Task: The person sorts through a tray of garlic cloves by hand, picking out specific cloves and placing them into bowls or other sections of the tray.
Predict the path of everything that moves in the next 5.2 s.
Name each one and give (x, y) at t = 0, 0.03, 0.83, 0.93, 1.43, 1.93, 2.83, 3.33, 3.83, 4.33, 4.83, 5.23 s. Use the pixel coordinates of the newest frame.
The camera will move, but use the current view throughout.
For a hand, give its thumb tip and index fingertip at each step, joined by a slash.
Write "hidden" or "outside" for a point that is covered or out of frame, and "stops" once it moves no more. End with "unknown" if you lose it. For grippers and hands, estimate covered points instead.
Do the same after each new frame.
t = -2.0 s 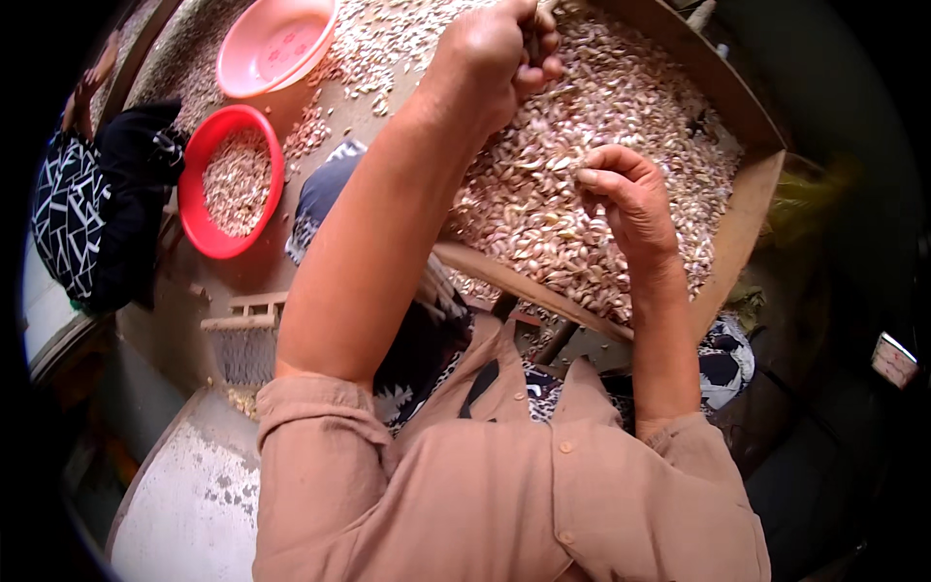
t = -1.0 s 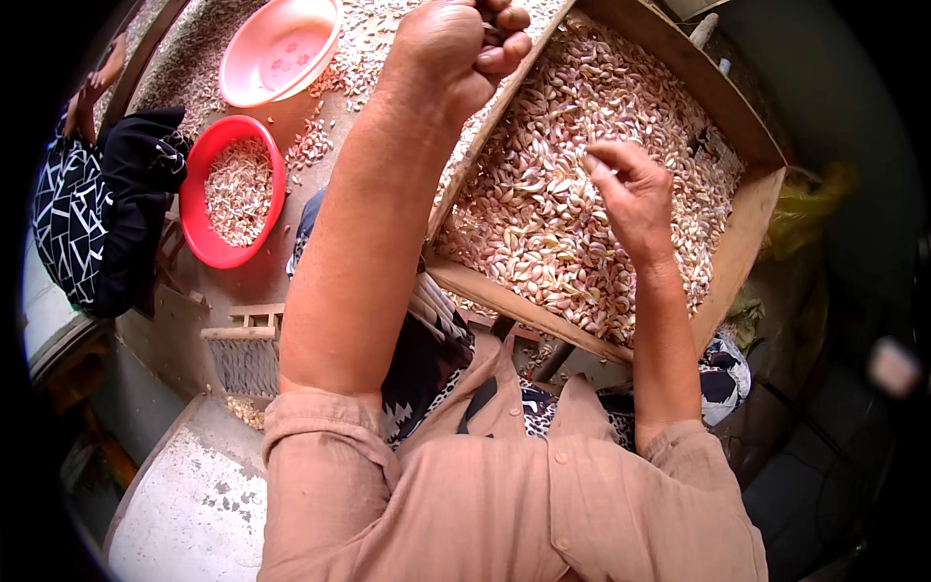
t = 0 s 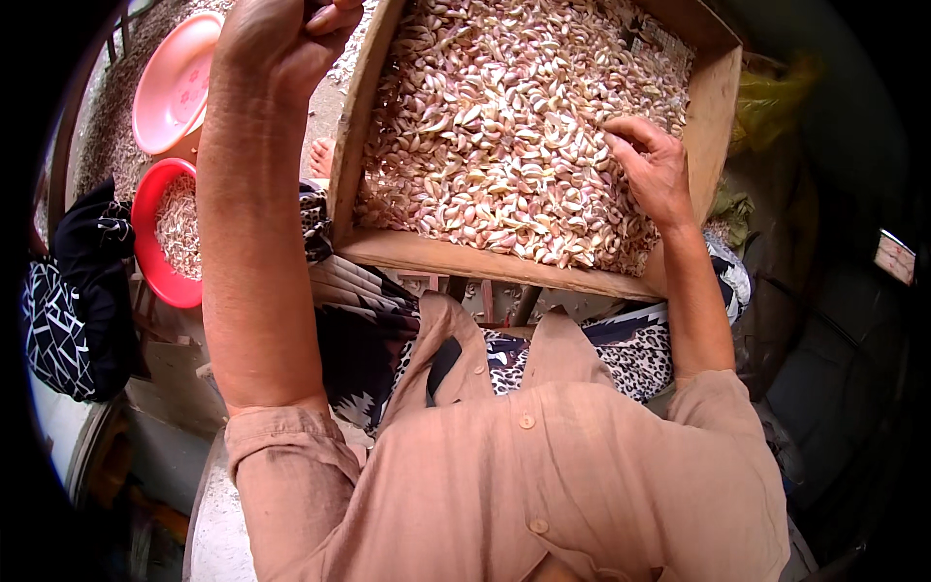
handful of garlic cloves: (314, 7) (320, 7) (367, 24) (370, 18) (382, 11) (397, 20) (407, 25) (402, 27) (404, 25) (407, 24) (425, 33) (503, 114)
pile of garlic cloves: (516, 124) (516, 124) (525, 136) (523, 138) (535, 125) (529, 114) (513, 118) stops
left hand: outside outside outside outside outside outside/(409, 2) outside/(415, 7) outside/(412, 10) outside/(410, 10) outside/(412, 9) outside/(435, 19) (524, 77)/(520, 97)
right hand: (613, 139)/(607, 130) (615, 142)/(610, 133) (665, 121)/(661, 113) (667, 130)/(668, 122) (638, 129)/(627, 106) (550, 244)/(533, 211) (687, 143)/(682, 132) (689, 149)/(680, 132) (678, 148)/(670, 132) (649, 115)/(644, 99) (634, 109)/(631, 101) (631, 110)/(628, 110)

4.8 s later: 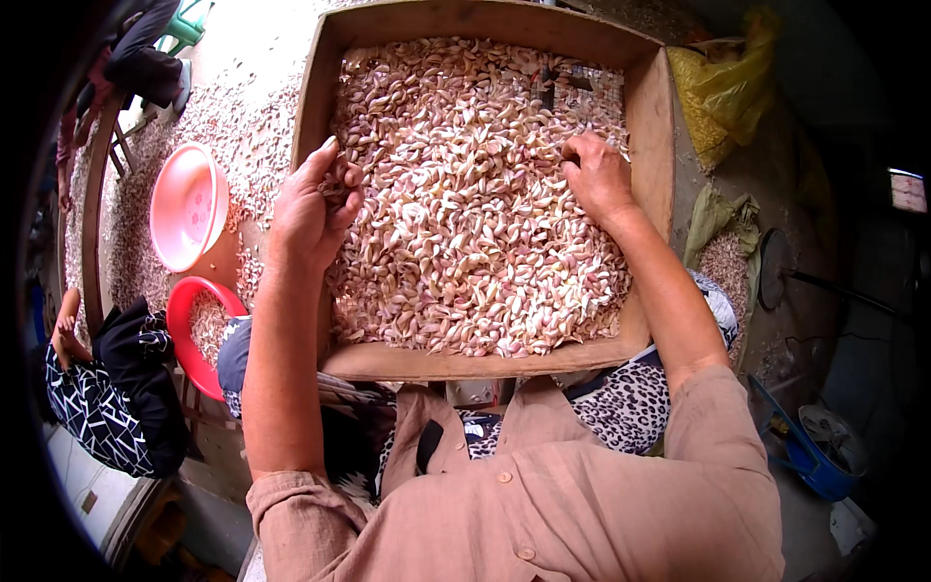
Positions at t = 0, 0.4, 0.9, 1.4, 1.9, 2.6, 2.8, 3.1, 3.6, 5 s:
handful of garlic cloves: (336, 180) (420, 232) (457, 263) (387, 213) (316, 174) (304, 166) (317, 166) (310, 160) (304, 163) (318, 169)
left hand: (326, 141)/(340, 165) (430, 191)/(431, 211) (461, 224)/(474, 252) (384, 163)/(392, 193) (301, 128)/(312, 154) (285, 128)/(299, 148) (300, 126)/(315, 145) (287, 128)/(302, 144) (290, 129)/(300, 151) (310, 131)/(316, 154)
right hand: (574, 165)/(570, 156) (550, 179)/(548, 180) (500, 247)/(499, 232) (532, 230)/(534, 224) (541, 211)/(534, 201) (517, 223)/(504, 211) (503, 220)/(489, 211) (514, 227)/(503, 217) (552, 200)/(544, 189) (578, 247)/(576, 237)

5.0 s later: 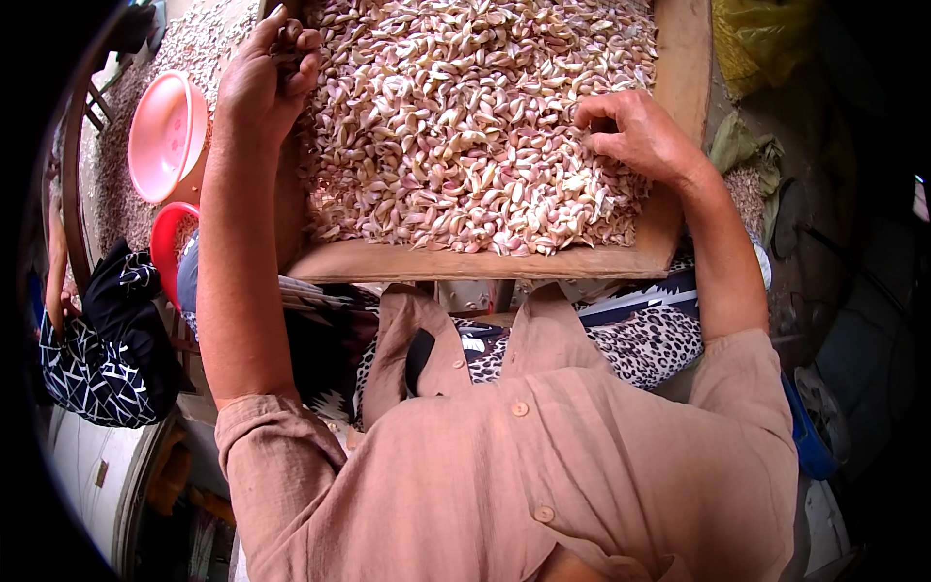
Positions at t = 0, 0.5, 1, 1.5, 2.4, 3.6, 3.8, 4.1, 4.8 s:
handful of garlic cloves: (288, 52) (294, 56) (426, 106) (386, 79) (311, 57) (293, 62) (294, 59) (299, 46) (297, 53)
garlic clove: hidden (548, 177) (535, 106) hidden hidden hidden hidden hidden hidden
left hand: (280, 15)/(286, 37) (285, 15)/(295, 35) (433, 58)/(439, 89) (385, 29)/(397, 62) (299, 12)/(308, 37) (268, 10)/(277, 28) (269, 9)/(278, 26) (278, 9)/(292, 25) (285, 12)/(297, 33)
right hand: (597, 140)/(594, 130) (573, 176)/(554, 169) (547, 124)/(540, 113) (544, 109)/(539, 103) (545, 219)/(537, 211) (506, 220)/(491, 184) (497, 233)/(474, 198) (460, 239)/(435, 230) (588, 80)/(574, 61)

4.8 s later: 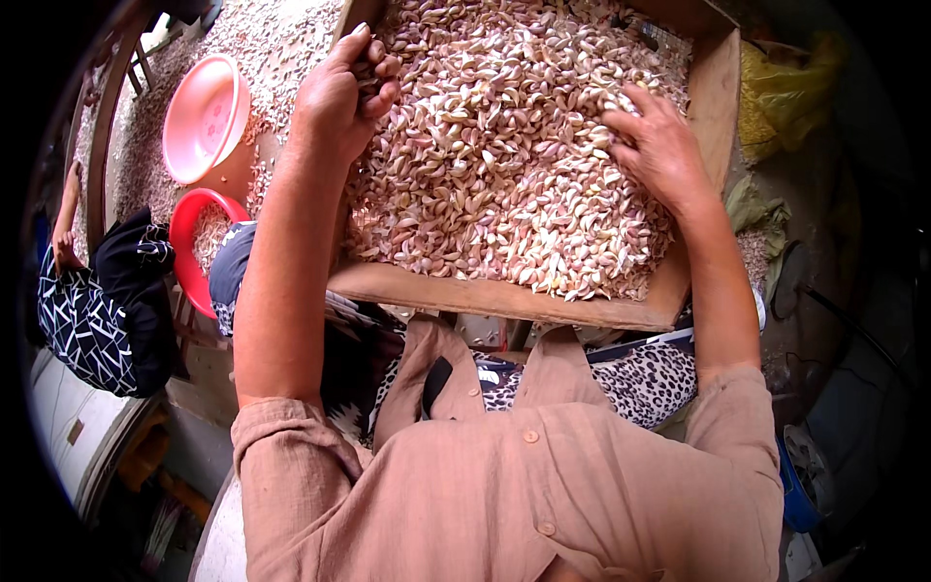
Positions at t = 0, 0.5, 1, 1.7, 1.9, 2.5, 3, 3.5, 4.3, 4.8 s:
handful of garlic cloves: (368, 73) (388, 84) (439, 112) (476, 149) (458, 132) (422, 112) (442, 126) (475, 165) (480, 161) (498, 208)
left hand: (363, 28)/(372, 53) (385, 36)/(396, 62) (446, 64)/(451, 95) (494, 105)/(496, 138) (472, 84)/(465, 118) (429, 64)/(428, 93) (451, 79)/(449, 109) (489, 125)/(490, 152) (497, 124)/(492, 154) (513, 165)/(524, 197)
right hand: (622, 143)/(612, 124) (560, 193)/(563, 189) (532, 190)/(535, 189) (612, 132)/(608, 125) (651, 152)/(640, 138) (662, 176)/(652, 161) (653, 188)/(651, 180) (626, 142)/(623, 133) (616, 143)/(616, 135) (543, 184)/(545, 174)

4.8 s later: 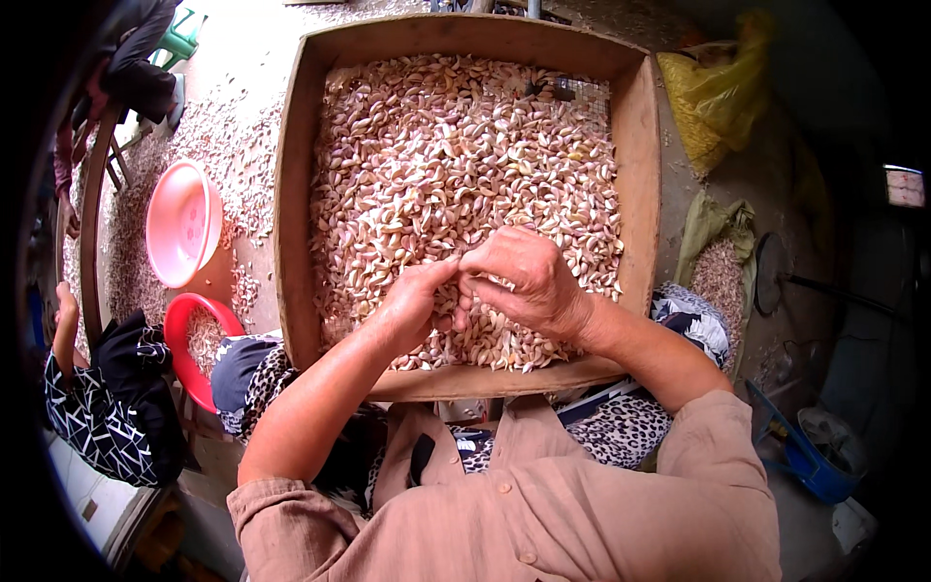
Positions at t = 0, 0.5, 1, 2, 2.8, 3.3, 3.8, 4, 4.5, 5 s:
handful of garlic cloves: (447, 300) (446, 297) (440, 291) (438, 278) (449, 291) (443, 298) (444, 323) (443, 322) (438, 317) (432, 312)
left hand: (454, 258)/(468, 285) (460, 259)/(453, 292) (454, 255)/(449, 283) (452, 239)/(448, 270) (460, 253)/(464, 278) (455, 258)/(452, 293) (476, 283)/(440, 314) (490, 317)/(450, 342) (489, 311)/(449, 337) (465, 271)/(426, 301)
right hand: (475, 278)/(474, 270) (570, 196)/(567, 184) (545, 187)/(546, 176) (526, 155)/(520, 136) (507, 246)/(506, 244) (509, 266)/(510, 263) (633, 183)/(624, 175) (627, 189)/(618, 175) (601, 200)/(586, 190) (586, 180)/(590, 171)

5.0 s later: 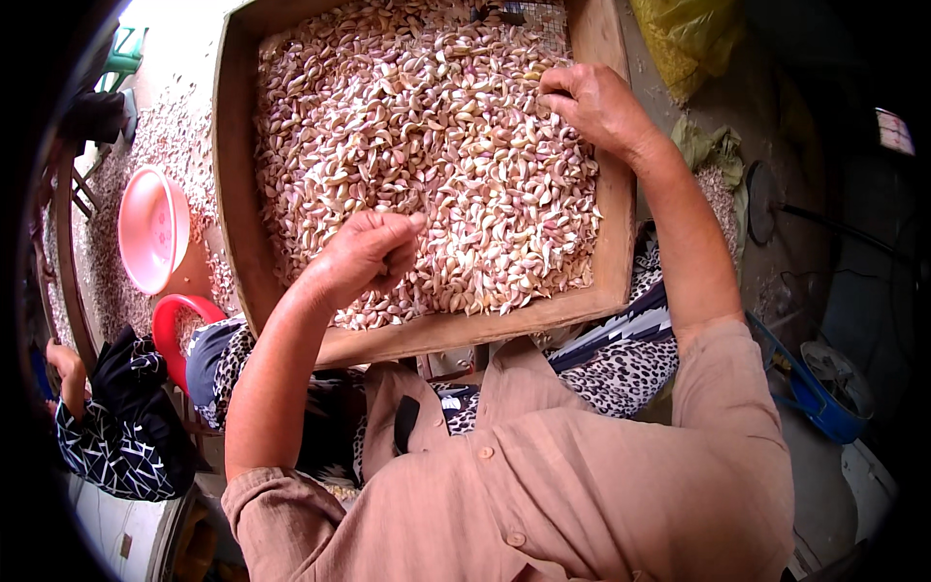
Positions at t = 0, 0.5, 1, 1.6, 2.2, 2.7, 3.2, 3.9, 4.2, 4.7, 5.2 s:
handful of garlic cloves: (390, 262) (290, 222) (308, 221) (302, 219) (407, 254) (438, 257) (434, 248) (404, 240) (420, 252) (410, 236) (425, 247)
garlic clove: hidden hidden hidden (510, 235) (478, 195) (451, 214) hidden hidden hidden hidden hidden
garlic clove: hidden hidden hidden hidden hidden hidden hidden hidden (392, 160) (395, 226) hidden
left hand: (420, 212)/(382, 250) (290, 159)/(286, 208) (313, 159)/(304, 208) (307, 156)/(298, 205) (424, 211)/(430, 242) (448, 225)/(461, 233) (437, 214)/(457, 219) (381, 192)/(405, 240) (410, 199)/(421, 248) (388, 197)/(419, 225) (419, 208)/(437, 241)
right hand: (547, 99)/(550, 90) (556, 122)/(549, 111) (587, 144)/(569, 133) (528, 233)/(515, 224) (485, 195)/(485, 203) (458, 213)/(455, 212) (455, 189)/(445, 182) (405, 196)/(397, 179) (400, 162)/(398, 153) (415, 221)/(410, 213) (365, 170)/(352, 163)

